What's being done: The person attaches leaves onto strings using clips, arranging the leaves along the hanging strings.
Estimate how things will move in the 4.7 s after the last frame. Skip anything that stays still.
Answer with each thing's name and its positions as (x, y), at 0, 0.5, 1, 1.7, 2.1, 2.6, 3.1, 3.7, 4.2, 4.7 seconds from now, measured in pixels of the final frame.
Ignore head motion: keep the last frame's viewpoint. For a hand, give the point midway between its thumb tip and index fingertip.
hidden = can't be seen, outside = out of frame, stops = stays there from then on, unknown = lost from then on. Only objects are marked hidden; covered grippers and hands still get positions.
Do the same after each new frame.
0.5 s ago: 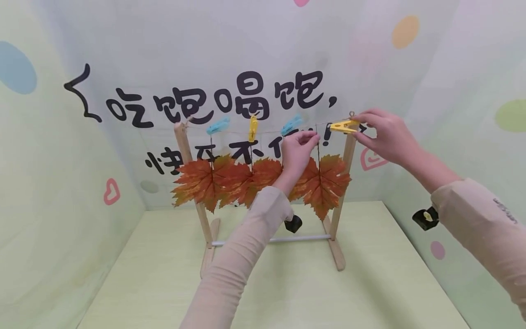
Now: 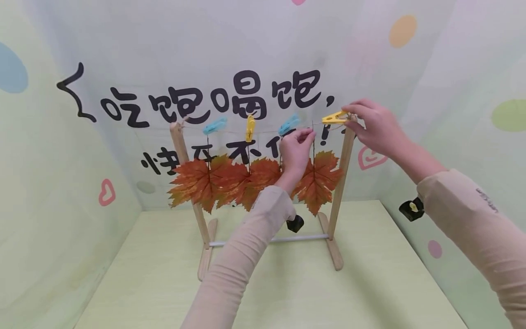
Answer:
left hand: (306, 130) (308, 129) (308, 129) (309, 131) (308, 132) (309, 130) (309, 131) (308, 132) (304, 137) (291, 154)
right hand: (334, 118) (330, 116) (327, 114) (324, 115) (324, 117) (326, 117) (325, 118) (325, 116) (332, 116) (333, 134)

